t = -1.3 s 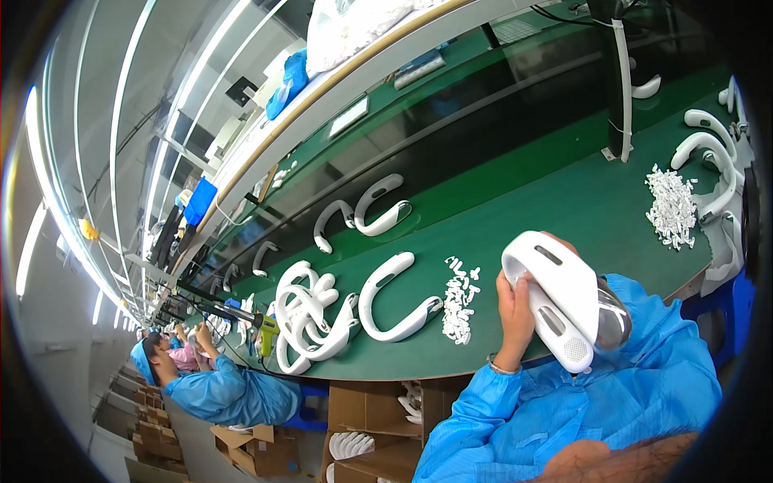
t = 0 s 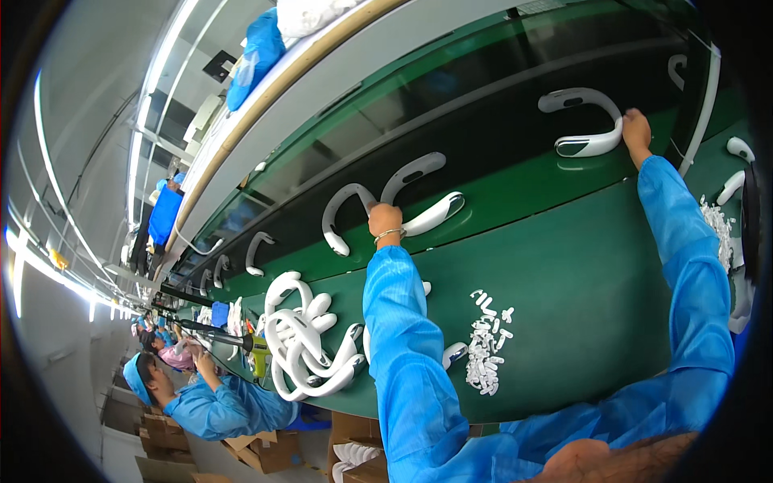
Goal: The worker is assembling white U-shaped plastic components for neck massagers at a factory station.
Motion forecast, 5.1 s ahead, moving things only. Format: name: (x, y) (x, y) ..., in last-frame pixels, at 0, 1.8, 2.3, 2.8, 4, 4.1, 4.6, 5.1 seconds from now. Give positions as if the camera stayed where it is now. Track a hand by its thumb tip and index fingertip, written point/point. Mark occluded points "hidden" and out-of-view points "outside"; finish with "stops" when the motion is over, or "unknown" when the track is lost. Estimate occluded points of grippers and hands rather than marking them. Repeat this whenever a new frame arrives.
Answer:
white U-shaped neck massager: (389, 208) (602, 354) (640, 373) (668, 384) (669, 295) (673, 301) (681, 355) (681, 355)
left hand: (387, 211)/(376, 216) (563, 326)/(565, 308) (588, 341)/(586, 311) (616, 356)/(611, 324) (638, 286)/(634, 272) (642, 290)/(636, 272) (639, 314)/(644, 294) (642, 319)/(645, 302)
right hand: (616, 114)/(618, 112) (579, 347)/(572, 344) (610, 359)/(607, 313) (626, 372)/(630, 334) (712, 216)/(712, 213) (691, 253)/(691, 249) (647, 321)/(651, 317) (649, 322)/(657, 303)

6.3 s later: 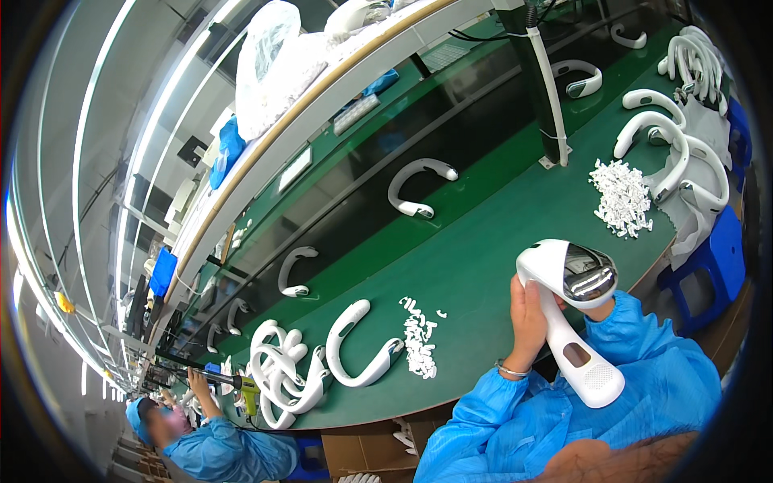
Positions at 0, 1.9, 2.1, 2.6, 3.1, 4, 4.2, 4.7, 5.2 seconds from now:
white U-shaped neck massager: (540, 287) (416, 148) stops
white U-shaped neck massager: (396, 185) (421, 167) (448, 175) (444, 264) (496, 280) (506, 303) (497, 284) stops
small white plastic plug: hidden hidden (576, 194) (487, 202) hidden hidden hidden hidden hidden
left hand: (533, 285)/(536, 269) (443, 170)/(435, 170) (456, 194)/(457, 196) (458, 276)/(459, 269) (505, 277)/(504, 265) (514, 291)/(505, 271) (516, 293)/(505, 269) (512, 287)/(514, 275) (507, 290)/(515, 280)
right hand: (552, 284)/(550, 262) (596, 203)/(595, 200) (582, 201)/(580, 198) (496, 201)/(489, 201) (502, 265)/(500, 261) (522, 292)/(517, 288) (521, 283)/(516, 281) (515, 281)/(515, 267) (512, 283)/(504, 269)

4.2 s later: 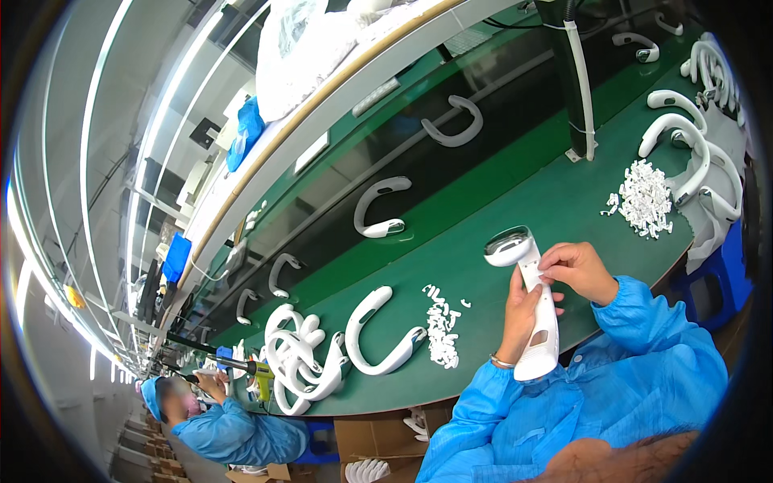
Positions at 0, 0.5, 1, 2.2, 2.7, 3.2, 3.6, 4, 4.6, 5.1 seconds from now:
white U-shaped neck massager: (533, 280) (534, 283) (530, 286) (387, 306) (407, 331) (390, 363) (416, 353) (453, 347) (472, 308) (473, 290)
white U-shaped neck massager: (360, 211) (360, 211) (360, 211) (375, 211) (311, 330) (319, 343) stops
left hand: (542, 288)/(531, 262) (538, 280)/(539, 268) (533, 284)/(541, 274) (428, 306)/(443, 296) (455, 330)/(460, 318) (421, 343)/(421, 335) (461, 339)/(447, 325) (483, 335)/(474, 315) (507, 317)/(488, 292) (513, 314)/(499, 292)
right hand: (549, 278)/(544, 275) (542, 275)/(542, 261) (540, 278)/(532, 263) (429, 226)/(417, 215) (374, 317)/(355, 314) (454, 286)/(446, 281) (484, 307)/(478, 304) (499, 287)/(498, 284) (515, 303)/(513, 302) (515, 313)/(516, 309)

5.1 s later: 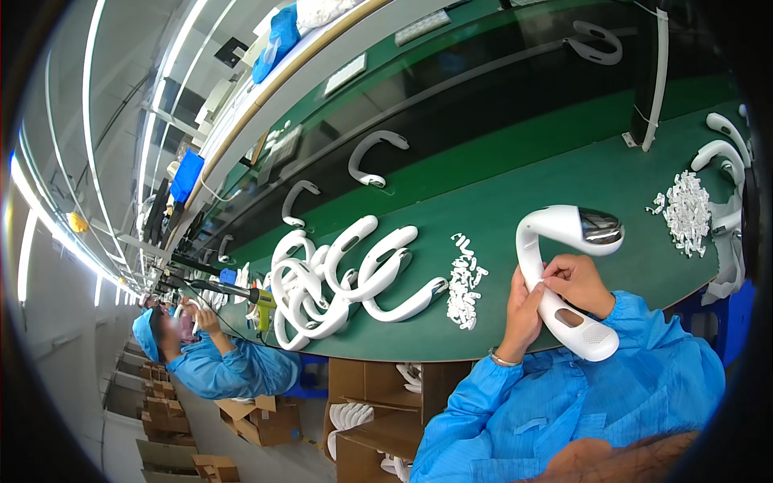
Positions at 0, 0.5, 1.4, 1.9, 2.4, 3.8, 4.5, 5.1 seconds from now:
white U-shaped neck massager: (529, 256) (541, 264) (542, 274) (519, 238) (512, 199) (609, 82) stops
white U-shaped neck massager: (355, 158) (355, 158) (355, 158) (355, 158) (355, 158) (380, 271) (470, 290) (549, 281)
left hand: (543, 287)/(533, 259) (542, 283)/(544, 261) (545, 278)/(544, 260) (530, 265)/(537, 249) (512, 255)/(498, 236) (413, 276)/(406, 265) (492, 290)/(486, 266) (558, 286)/(542, 252)
right hand: (546, 286)/(547, 281) (554, 278)/(544, 266) (550, 274)/(541, 268) (532, 254)/(525, 248) (532, 208)/(527, 194) (475, 234)/(452, 208) (499, 243)/(492, 240) (566, 296)/(561, 277)

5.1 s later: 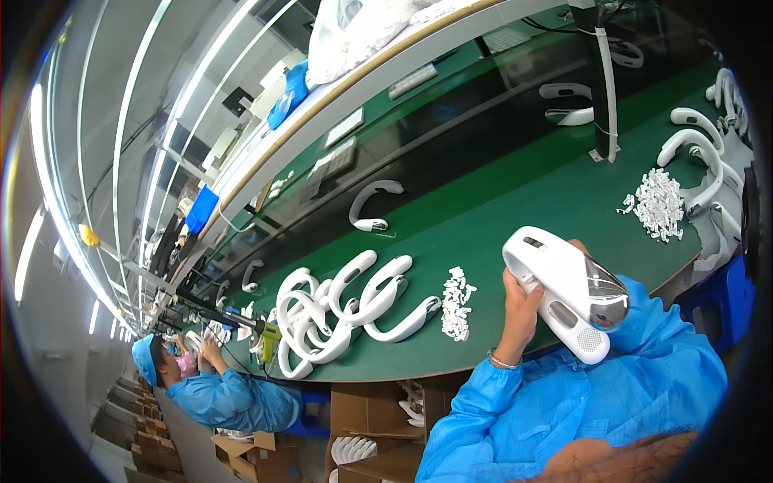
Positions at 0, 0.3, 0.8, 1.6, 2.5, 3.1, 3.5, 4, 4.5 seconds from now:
white U-shaped neck massager: (525, 266) (544, 250) (559, 250) (573, 200) (572, 200) (560, 220) (556, 204) (558, 206) (566, 192)
left hand: (543, 286)/(526, 260) (545, 281)/(537, 259) (553, 275)/(556, 267) (573, 250)/(567, 239) (572, 256)/(569, 244) (560, 249)/(552, 237) (560, 249)/(555, 238) (554, 253)/(554, 239) (560, 245)/(566, 239)
right hand: (547, 285)/(543, 273) (553, 275)/(548, 258) (621, 214)/(620, 199) (607, 231)/(605, 221) (581, 251)/(578, 247) (584, 260)/(581, 256) (565, 242)/(562, 239) (563, 250)/(560, 232) (569, 248)/(564, 231)

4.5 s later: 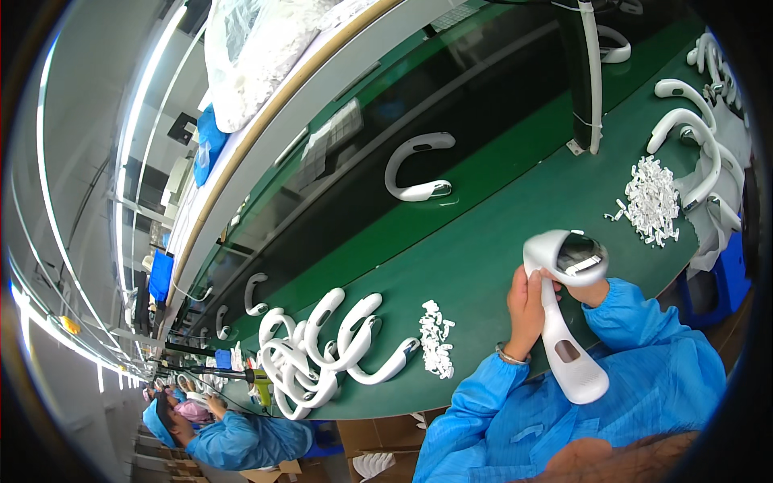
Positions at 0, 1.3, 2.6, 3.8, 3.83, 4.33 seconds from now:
white U-shaped neck massager: (541, 284) (443, 152) stops
white U-shaped neck massager: (391, 173) (442, 164) (559, 290) (549, 285) (549, 285) (542, 294)
left hand: (536, 275)/(542, 265) (453, 180)/(446, 175) (558, 272)/(564, 266) (549, 277)/(544, 261) (550, 277)/(543, 261) (535, 279)/(539, 268)
right hand: (547, 276)/(540, 256) (585, 232)/(583, 228) (568, 263)/(564, 258) (553, 271)/(551, 262) (553, 271)/(552, 262) (547, 280)/(542, 256)

